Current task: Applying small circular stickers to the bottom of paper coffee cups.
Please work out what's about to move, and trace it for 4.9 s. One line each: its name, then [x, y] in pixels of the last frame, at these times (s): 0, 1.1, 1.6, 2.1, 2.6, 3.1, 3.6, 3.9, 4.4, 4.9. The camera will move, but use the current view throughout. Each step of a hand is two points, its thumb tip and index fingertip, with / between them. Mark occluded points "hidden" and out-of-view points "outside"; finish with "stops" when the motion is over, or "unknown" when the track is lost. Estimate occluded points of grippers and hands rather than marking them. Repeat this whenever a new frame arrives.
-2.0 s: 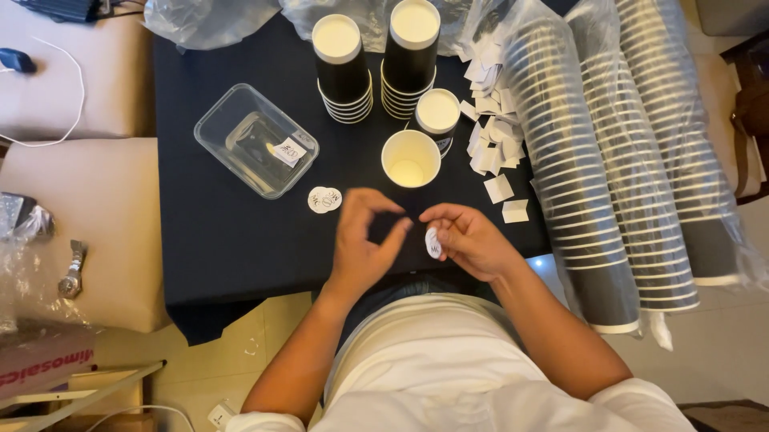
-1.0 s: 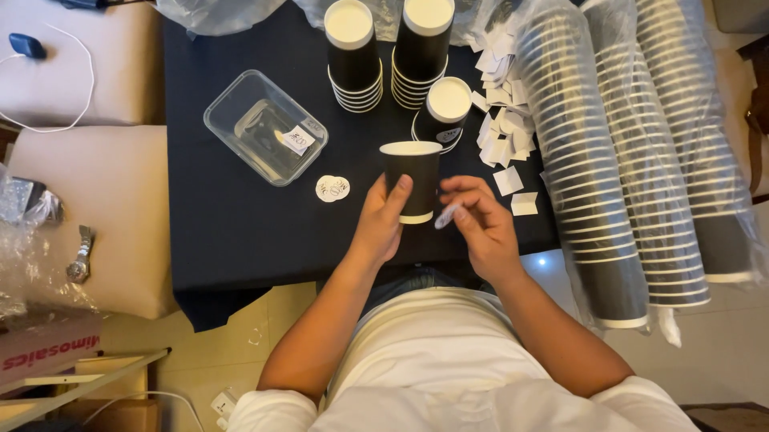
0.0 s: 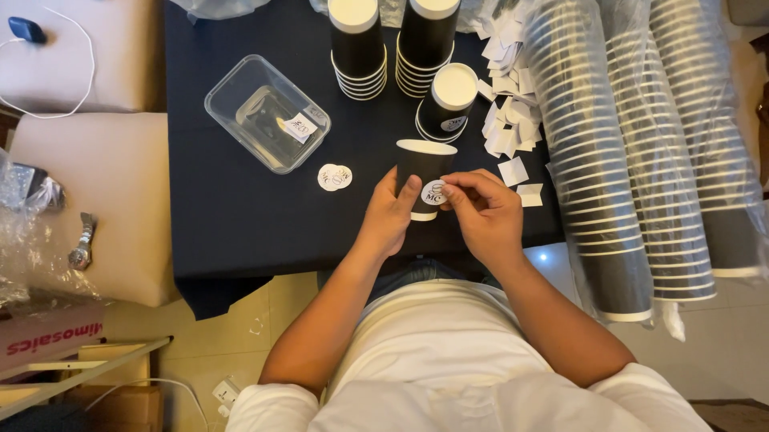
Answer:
black paper cup: [424, 178] [426, 176] [424, 178] [425, 178] [454, 172] [445, 170] [452, 158] [422, 176] [436, 170] [436, 170]
round white logo sticker: [435, 192] [436, 185] [429, 186] [435, 194] [467, 192] [454, 193] [443, 181] hidden hidden hidden
round white sticker backing paper: hidden hidden [488, 166] [478, 148] stops
round white logo sticker: hidden hidden hidden hidden hidden [387, 186] [394, 153] [379, 163] [420, 228] [431, 216]
left hand: [421, 172]/[434, 168] [429, 169]/[434, 166] [422, 177]/[435, 167] [422, 190]/[422, 162] [353, 183]/[351, 160] [385, 185]/[384, 156] [392, 155]/[409, 149] [381, 165]/[381, 158] [420, 233]/[415, 215] [432, 232]/[427, 213]
right hand: [444, 185]/[443, 182] [456, 177]/[444, 171] [496, 169]/[497, 157] [445, 197]/[449, 160] [480, 180]/[449, 170] [466, 179]/[444, 153] [447, 184]/[464, 138] [412, 210]/[432, 154] [426, 239]/[428, 237] [433, 227]/[438, 224]

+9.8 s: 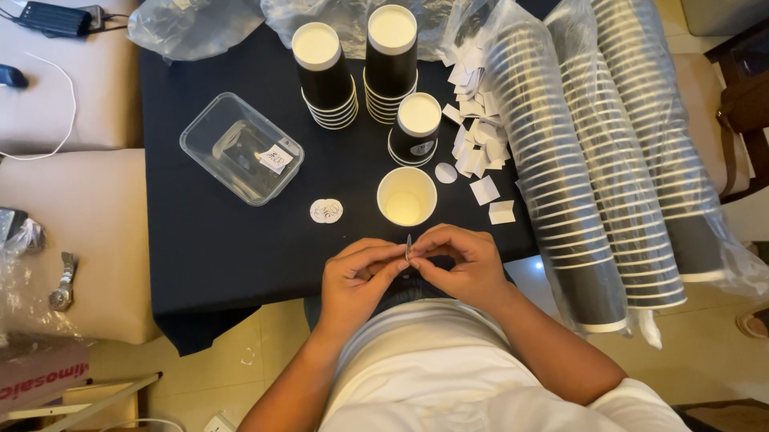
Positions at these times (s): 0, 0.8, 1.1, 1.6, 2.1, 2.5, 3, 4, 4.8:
round white logo sticker: [408, 246] [409, 246] [407, 247] [417, 230] [414, 186] [405, 164] [398, 146] [403, 136] [400, 136]
left hand: [406, 262]/[405, 245] [404, 262]/[404, 247] [404, 262]/[404, 248] [412, 242]/[410, 229] [408, 199]/[407, 183] [396, 180]/[394, 164] [391, 163]/[389, 145] [394, 151]/[394, 132] [394, 156]/[392, 134]
right hand: [410, 260]/[416, 248] [409, 260]/[414, 247] [409, 262]/[415, 247] [417, 244]/[426, 225] [418, 204]/[432, 182] [407, 187]/[422, 162] [403, 172]/[418, 149] [406, 162]/[422, 139] [404, 165]/[431, 146]

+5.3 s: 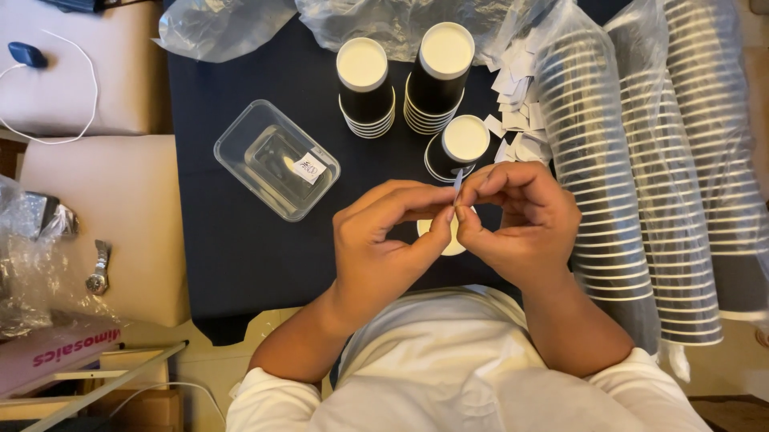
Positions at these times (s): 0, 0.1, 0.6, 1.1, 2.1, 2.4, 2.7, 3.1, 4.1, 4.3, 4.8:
round white logo sticker: [458, 182] [457, 183] [452, 182] [451, 181] [451, 184] [448, 190] [449, 196] [449, 197] [463, 185] [471, 193] [477, 191]
left hand: [452, 207]/[450, 191] [452, 207]/[450, 191] [450, 203]/[445, 190] [454, 205]/[443, 190] [453, 209]/[445, 193] [451, 210]/[447, 196] [435, 206]/[430, 184] [434, 201]/[424, 191] [458, 204]/[454, 180] [464, 215]/[462, 189] [470, 208]/[466, 190]
right hand: [450, 205]/[483, 196] [450, 204]/[483, 195] [451, 202]/[487, 194] [450, 208]/[500, 189] [455, 209]/[516, 176] [457, 208]/[526, 179] [479, 197]/[534, 159] [471, 190]/[530, 143] [467, 196]/[552, 125] [475, 203]/[582, 129] [485, 198]/[597, 130]

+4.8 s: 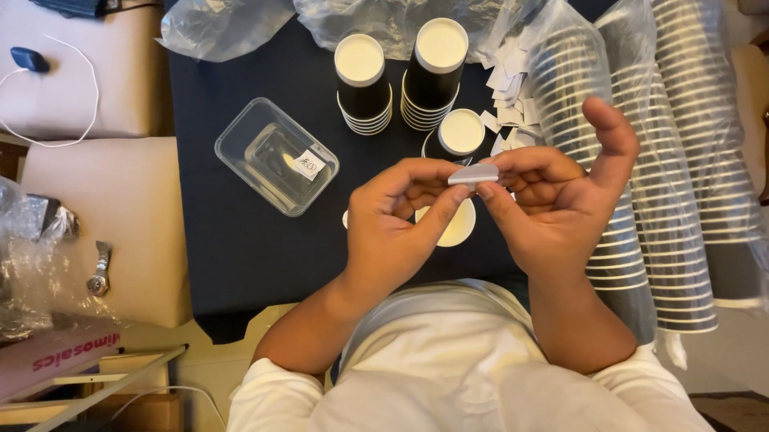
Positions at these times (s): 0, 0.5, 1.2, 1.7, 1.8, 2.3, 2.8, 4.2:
black paper cup: [448, 221] [448, 221] [448, 221] [448, 221] [446, 214] [438, 193] [441, 190] [474, 129]
round white logo sticker: [473, 175] [486, 184] [480, 225] [496, 232] [499, 224] [480, 210] [490, 199] [543, 179]
left hand: [466, 191]/[462, 174] [482, 187]/[479, 184] [468, 214]/[476, 210] [465, 264]/[431, 171] [456, 256]/[424, 180] [429, 202]/[437, 175] [443, 206]/[437, 166] [450, 152]/[506, 78]
right hand: [481, 183]/[587, 112] [489, 193]/[569, 128] [514, 199]/[464, 167] [498, 228]/[482, 195] [500, 219]/[488, 200] [486, 205]/[480, 192] [495, 192]/[492, 187] [546, 174]/[547, 166]

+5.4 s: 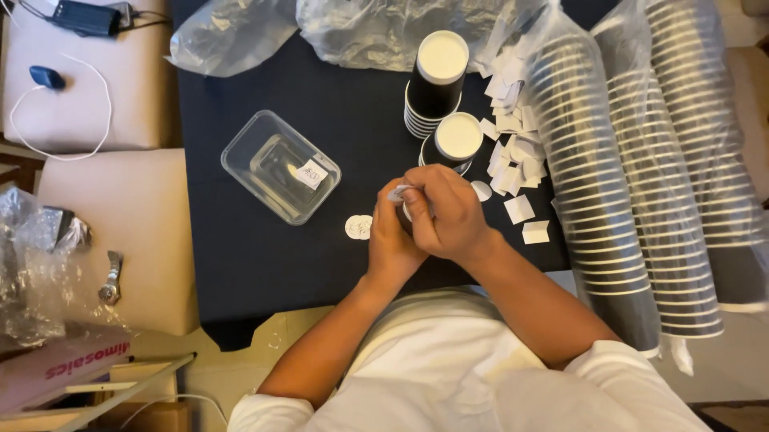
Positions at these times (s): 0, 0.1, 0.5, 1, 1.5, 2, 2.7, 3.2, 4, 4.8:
round white logo sticker: [400, 192] [404, 188] [418, 190] [540, 234] [495, 224] [470, 310] [518, 246] [479, 254] [474, 254] [464, 230]
stack of black paper cups: [408, 216] [411, 216] [411, 218] [402, 190] [388, 160] stops
black paper cup: [416, 206] [418, 206] [424, 211] [465, 203] [447, 242] [450, 304] [446, 262] [420, 232] [437, 217] [443, 212]
left hand: [441, 227]/[405, 182] [443, 230]/[400, 183] [445, 223]/[395, 197] [431, 204]/[385, 170] [451, 300]/[432, 210] [462, 339]/[459, 275] [439, 299]/[408, 216] [435, 251]/[409, 197] [431, 226]/[430, 192] [430, 221]/[434, 182]
right hand: [408, 189]/[403, 190] [410, 184]/[404, 187] [425, 185]/[416, 190] [557, 249]/[547, 226] [512, 219]/[495, 224] [483, 311]/[475, 302] [531, 243]/[517, 250] [485, 249]/[477, 259] [477, 250]/[475, 251] [470, 224]/[479, 219]

